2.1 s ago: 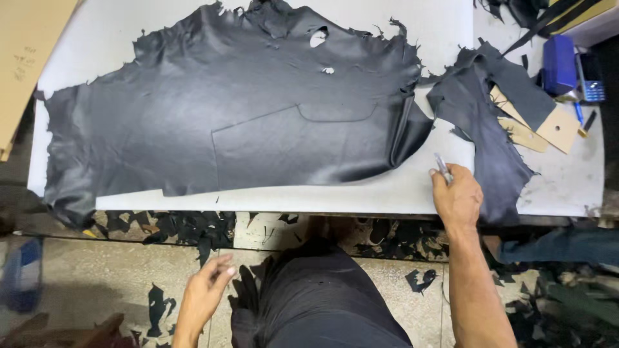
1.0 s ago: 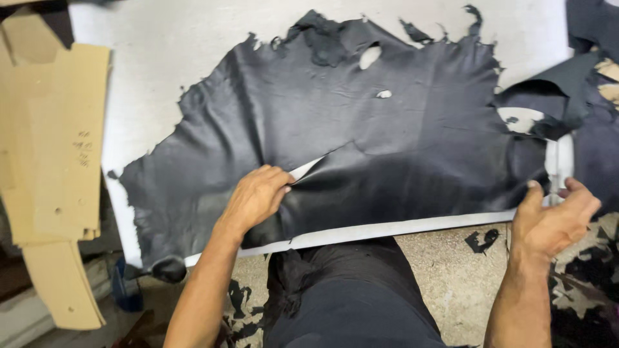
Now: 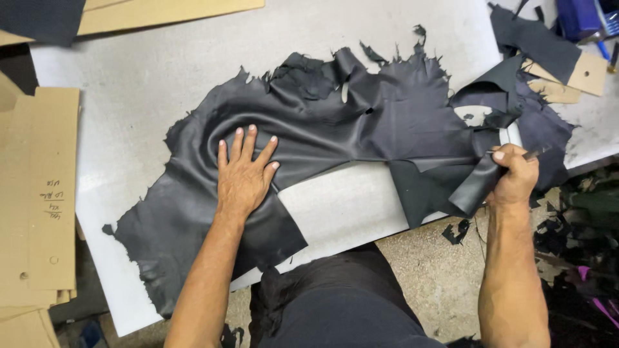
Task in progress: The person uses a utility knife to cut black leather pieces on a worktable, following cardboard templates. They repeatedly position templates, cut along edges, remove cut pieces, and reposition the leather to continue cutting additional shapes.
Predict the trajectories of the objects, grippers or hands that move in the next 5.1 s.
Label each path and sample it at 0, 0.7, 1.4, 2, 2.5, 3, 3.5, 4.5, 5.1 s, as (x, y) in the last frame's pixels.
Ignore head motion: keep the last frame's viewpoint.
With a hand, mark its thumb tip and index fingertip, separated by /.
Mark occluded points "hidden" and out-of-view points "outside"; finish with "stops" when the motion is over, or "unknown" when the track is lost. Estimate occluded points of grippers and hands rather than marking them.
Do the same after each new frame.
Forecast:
silver utility knife: (530, 155) (520, 155) (495, 186) (558, 140) (533, 67) (462, 141) (427, 144) (474, 140) (451, 143)
large ragged black leather hide: (305, 121) (312, 132) (312, 137) (320, 137) (321, 136) (304, 144) (304, 148) (313, 145) (313, 145)
shaped black leather panel: (445, 184) (418, 194) (398, 197) (401, 200) (411, 195) (422, 194) (422, 195) (432, 191) (434, 198)
dark gray leather scrap: (493, 89) (493, 89) (493, 89) (493, 89) (493, 99) stops
left hand: (279, 165)/(276, 138) (387, 172)/(384, 160) (463, 129)/(450, 100) (481, 189)/(485, 156) (489, 185)/(490, 178) (418, 160)/(406, 123) (420, 164)/(407, 124) (439, 181)/(438, 158) (440, 180)/(444, 156)
right hand: (505, 155)/(498, 165) (502, 153)/(515, 148) (486, 193)/(499, 197) (555, 142)/(563, 146) (531, 76)/(542, 66) (479, 148)/(468, 137) (451, 154)/(432, 139) (488, 144)/(481, 137) (471, 148)/(459, 139)

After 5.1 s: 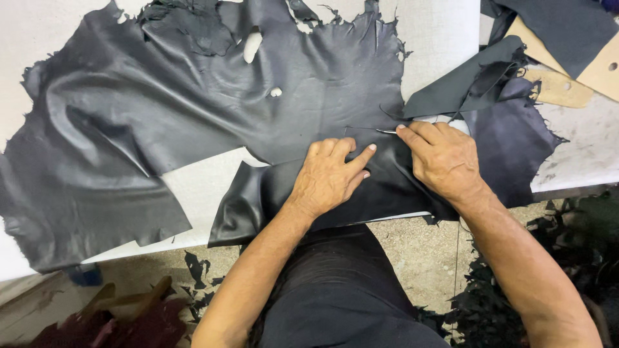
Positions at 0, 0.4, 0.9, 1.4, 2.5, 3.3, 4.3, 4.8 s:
silver utility knife: (390, 131) (445, 140) (451, 165) (449, 165) (281, 170) (311, 169) (349, 159) (382, 121)
large ragged black leather hide: (227, 106) (227, 106) (227, 106) (227, 106) (222, 121) (228, 119) (239, 123) (239, 119)
shaped black leather panel: (358, 193) (358, 189) (339, 184) (327, 194) (307, 205) (314, 200) (324, 200) (323, 200)
left hand: (366, 176)/(374, 147) (367, 175)/(376, 148) (241, 199)/(230, 196) (223, 206)/(214, 195) (277, 185)/(265, 147) (277, 189)/(266, 151) (282, 193)/(271, 154) (281, 192)/(270, 154)
right hand: (413, 143)/(399, 129) (462, 155)/(450, 137) (440, 172)/(450, 163) (443, 176)/(460, 155) (312, 187)/(286, 165) (344, 184)/(315, 162) (375, 167)/(354, 149) (382, 133)/(355, 134)

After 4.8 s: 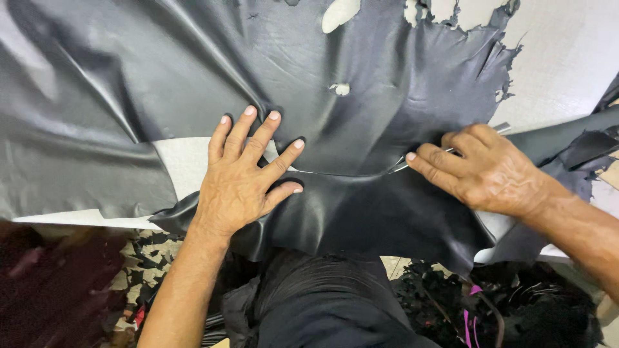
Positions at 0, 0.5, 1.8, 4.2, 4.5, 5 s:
silver utility knife: (448, 151) (490, 209) (83, 123) (529, 127) outside (58, 168)
large ragged black leather hide: (266, 82) (246, 58) (246, 58) (246, 58) (243, 56) (32, 9)
shaped black leather panel: (343, 213) (341, 210) (70, 151) hidden hidden hidden
dark gray leather scrap: (571, 140) (571, 140) (571, 140) (562, 125) outside hidden
left hand: (299, 192)/(301, 146) (207, 214)/(181, 189) outside/(5, 78) unknown
right hand: (440, 163)/(410, 154) (464, 210)/(498, 202) (82, 113)/(103, 62) (534, 138)/(552, 114) outside (82, 136)/(43, 119)

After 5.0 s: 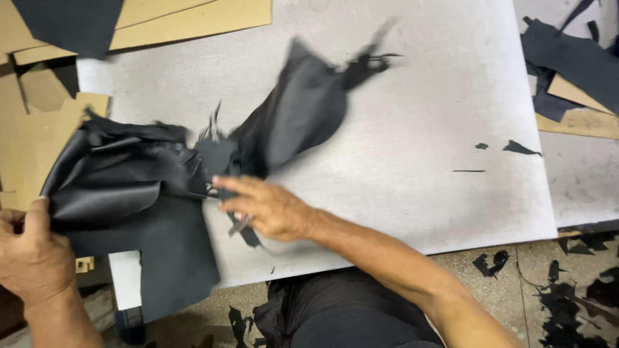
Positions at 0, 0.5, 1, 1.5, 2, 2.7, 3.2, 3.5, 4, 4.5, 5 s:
silver utility knife: (239, 225) (297, 99) (321, 14) (439, 219) (425, 191) (486, 151) stops
large ragged black leather hide: (208, 169) (185, 191) (191, 185) (282, 183) (273, 184) (273, 181) (261, 177) (261, 182) (278, 180) (260, 186) (259, 180)
left hand: (44, 230)/(48, 209) (181, 234)/(166, 220) (182, 195)/(188, 190) (256, 191)/(245, 177) (238, 220)/(228, 207) (264, 188)/(233, 161) (233, 160)/(215, 155) (221, 173)/(206, 173) (293, 205)/(273, 167) (412, 227)/(417, 173) (279, 187)/(270, 152)
right hand: (243, 212)/(227, 208) (296, 113)/(302, 102) (322, 33)/(336, 37) (433, 222)/(445, 227) (416, 192)/(432, 181) (409, 157)/(428, 142) (416, 160)/(433, 159) (413, 157)/(429, 159) (422, 149)/(440, 151) (444, 170)/(456, 160) (315, 209)/(305, 179)

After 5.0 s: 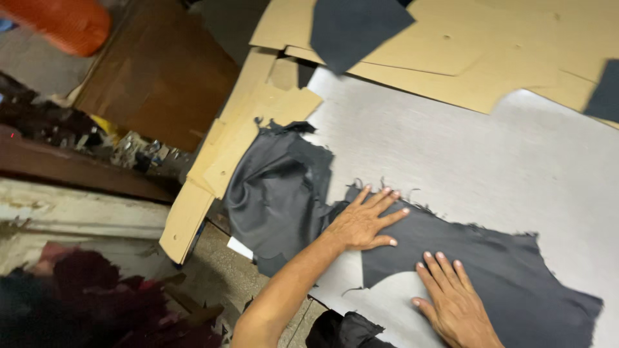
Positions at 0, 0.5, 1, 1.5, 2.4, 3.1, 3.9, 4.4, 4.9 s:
large ragged black leather hide: (392, 232) (361, 214) stops
wide curved cardboard template: hidden hidden (236, 137) (236, 137) (220, 98) (421, 333) (452, 269) (462, 273) (460, 268)
long narrow cardboard template: (285, 108) (285, 108) (273, 119) (293, 135) stops
plain cardboard template: (242, 130) (242, 130) (248, 128) (249, 118) (273, 146) stops
left hand: (399, 248)/(410, 212) (283, 154)/(281, 135) (245, 169)/(236, 156) (243, 144)/(232, 138) (218, 137)/(219, 129) (325, 277)/(330, 260) (365, 213)/(365, 201) (353, 248)/(360, 240) (356, 246)/(363, 237)
right hand: (420, 292)/(427, 258) (435, 214)/(454, 187) (439, 214)/(456, 191) (430, 205)/(446, 182) outside outside (540, 335)/(596, 332) outside outside/(556, 342)

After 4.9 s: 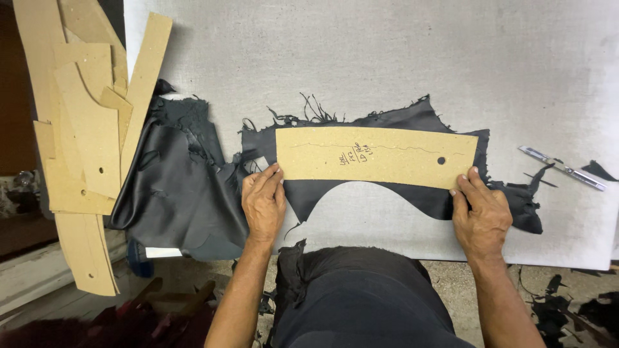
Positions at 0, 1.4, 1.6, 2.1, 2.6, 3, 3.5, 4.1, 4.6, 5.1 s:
silver utility knife: (562, 168) (562, 168) (565, 165) (434, 141) (323, 120) (297, 146) (293, 104) (365, 129) (504, 152) (478, 153)
wide curved cardboard template: (376, 155) (372, 151) (361, 148) (377, 150) (376, 149) (397, 158) (376, 153) (369, 155) (368, 158) (360, 157)
left hand: (279, 182)/(281, 171) (330, 169)/(308, 143) (330, 170)/(312, 140) (346, 165)/(315, 136) (370, 167)/(341, 139) (390, 175)/(356, 150) (378, 175)/(343, 142) (366, 178)/(308, 143) (377, 174)/(352, 137) (446, 184)/(463, 147)
right hand: (456, 191)/(463, 177) (452, 188)/(461, 172) (525, 170)/(538, 151) (574, 137)/(573, 132) (349, 122)/(337, 110) (310, 167)/(295, 167) (317, 96)/(297, 96) (395, 146)/(375, 127) (513, 172)/(511, 155) (474, 175)/(478, 160)

